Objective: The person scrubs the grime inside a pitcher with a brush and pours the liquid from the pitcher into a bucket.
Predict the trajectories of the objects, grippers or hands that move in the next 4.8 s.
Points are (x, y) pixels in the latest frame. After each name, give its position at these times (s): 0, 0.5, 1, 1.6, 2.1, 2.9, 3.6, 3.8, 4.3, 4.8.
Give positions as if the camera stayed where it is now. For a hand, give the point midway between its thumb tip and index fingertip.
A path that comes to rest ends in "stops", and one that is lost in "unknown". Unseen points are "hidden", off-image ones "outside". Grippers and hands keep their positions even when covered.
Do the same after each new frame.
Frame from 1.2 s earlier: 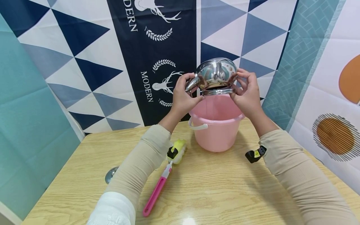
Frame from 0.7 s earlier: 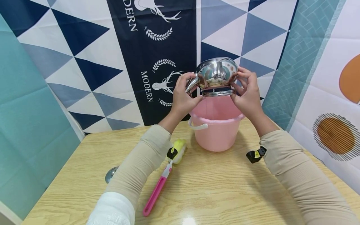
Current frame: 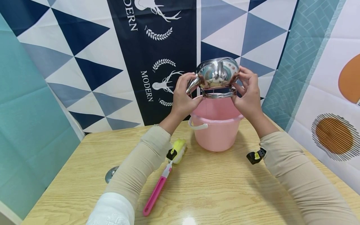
stainless steel teapot: (217, 76) (217, 78) (214, 81) (210, 86) (206, 91) (189, 110) (169, 123) (163, 127) (156, 132) (152, 136)
left hand: (205, 87) (204, 88) (204, 92) (199, 94) (193, 93) (173, 104) (153, 116) (148, 119) (142, 122) (139, 127)
right hand: (242, 84) (241, 86) (238, 88) (231, 86) (227, 84) (205, 96) (182, 109) (177, 113) (171, 119) (166, 126)

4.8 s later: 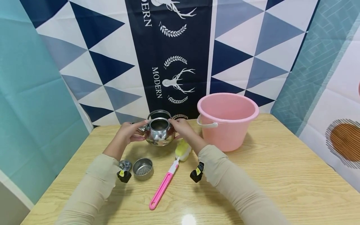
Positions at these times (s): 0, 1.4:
left hand: (148, 123) (147, 131)
right hand: (175, 123) (172, 131)

